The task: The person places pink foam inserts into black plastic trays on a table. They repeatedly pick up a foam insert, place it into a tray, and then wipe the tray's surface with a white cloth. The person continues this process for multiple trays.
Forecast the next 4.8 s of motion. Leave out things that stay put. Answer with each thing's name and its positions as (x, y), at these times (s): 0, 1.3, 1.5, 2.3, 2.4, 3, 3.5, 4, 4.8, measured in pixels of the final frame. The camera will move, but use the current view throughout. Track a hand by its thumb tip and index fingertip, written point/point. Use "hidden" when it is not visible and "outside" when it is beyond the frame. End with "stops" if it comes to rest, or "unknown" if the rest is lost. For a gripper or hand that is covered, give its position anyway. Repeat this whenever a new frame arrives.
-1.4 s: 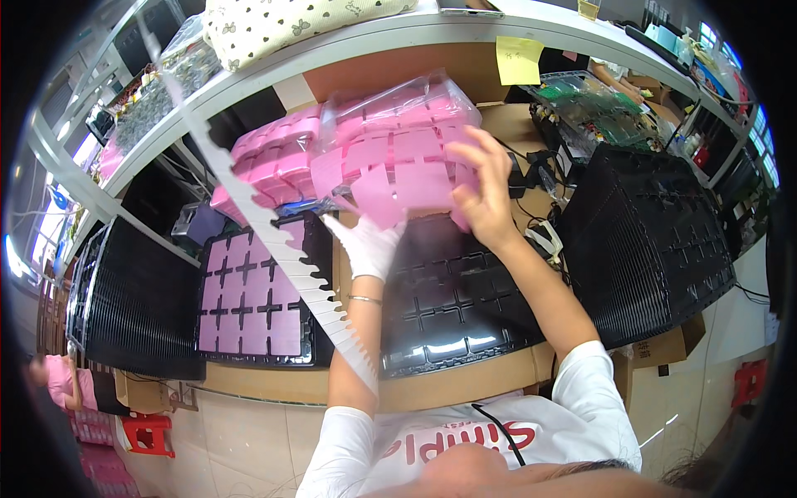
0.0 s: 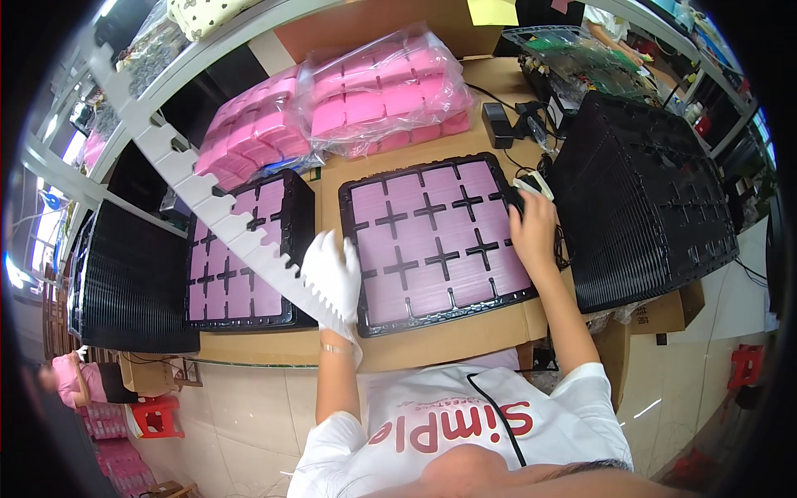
pink foam insert sheet: (433, 240) (438, 241) (437, 238) (231, 246) (231, 251) stops
black plastic tray: (433, 243) (440, 247) (438, 245) (232, 249) (233, 255) stops
long white strip of adhesive tabs: (243, 239) (243, 239) (243, 239) (243, 239) (243, 239) (243, 239) (243, 239) (261, 281) (316, 226)
left hand: (354, 242)/(337, 231) (360, 307)/(353, 304) (363, 299)/(352, 296) (176, 303)/(181, 300) (181, 304)/(182, 304) (305, 273)/(287, 240) (318, 331)/(334, 288) (289, 310)/(319, 286) (376, 297)/(381, 293)
right hand: (511, 208)/(519, 191) (533, 286)/(535, 255) (531, 281)/(533, 250) (525, 292)/(520, 256) (524, 293)/(521, 258) (477, 300)/(470, 270) (449, 303)/(440, 289) (389, 357)/(384, 353) (395, 318)/(393, 300)

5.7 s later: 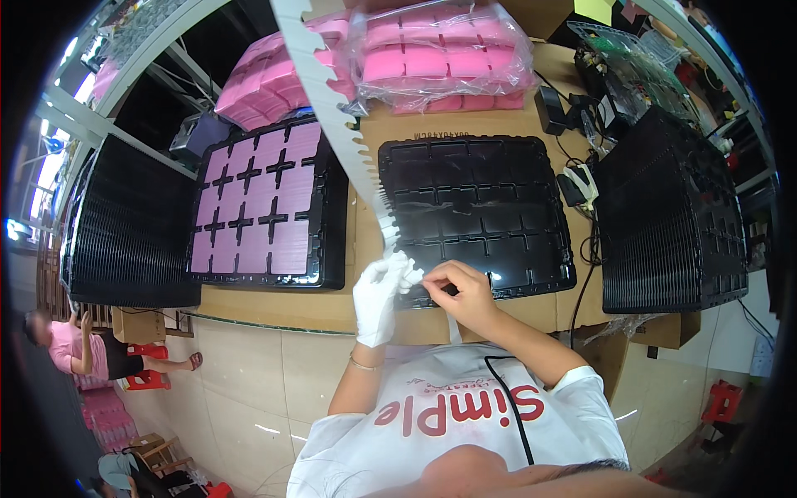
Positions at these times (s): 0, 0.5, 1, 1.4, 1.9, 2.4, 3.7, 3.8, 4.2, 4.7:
long white strip of adhesive tabs: (361, 177) (323, 182) (350, 172) (457, 197) (447, 200) (396, 199) (369, 196) (357, 194) (383, 184) (318, 190)
small white adhesive tab: (421, 281) (406, 165) (436, 251) hidden hidden hidden hidden hidden hidden hidden
small white adhesive tab: hidden hidden hidden hidden hidden hidden (422, 274) (425, 275) (422, 270) (405, 164)
left hand: (400, 264)/(401, 259) (391, 259)/(393, 256) (384, 235)/(386, 232) (387, 279)/(395, 281) (392, 277)/(398, 281) (393, 276)/(401, 276) (402, 270)/(406, 265) (403, 268)/(406, 263) (410, 256)/(407, 250) (395, 250)/(394, 246)
right hand: (428, 287)/(430, 281) (408, 165)/(409, 161) (421, 256)/(415, 251) (439, 296)/(429, 287) (438, 297)/(420, 292) (412, 276)/(413, 273) (434, 276)/(434, 281) (432, 280)/(433, 282) (428, 277)/(430, 271) (404, 161)/(406, 158)

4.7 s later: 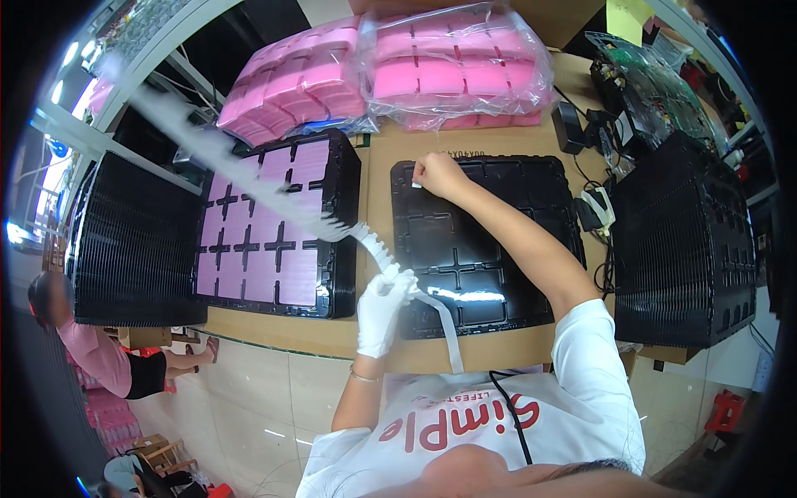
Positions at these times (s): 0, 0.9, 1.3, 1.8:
long white strip of adhesive tabs: (326, 227) (359, 212) (362, 215) (378, 197)
small white adhesive tab: (417, 183) (416, 183) (445, 179) hidden
left hand: (406, 277)/(405, 272) (415, 281)/(412, 278) (412, 273)/(412, 269) (441, 265)/(444, 263)
right hand: (415, 179)/(418, 176) (416, 182)/(420, 179) (445, 174)/(439, 175) (462, 281)/(464, 277)

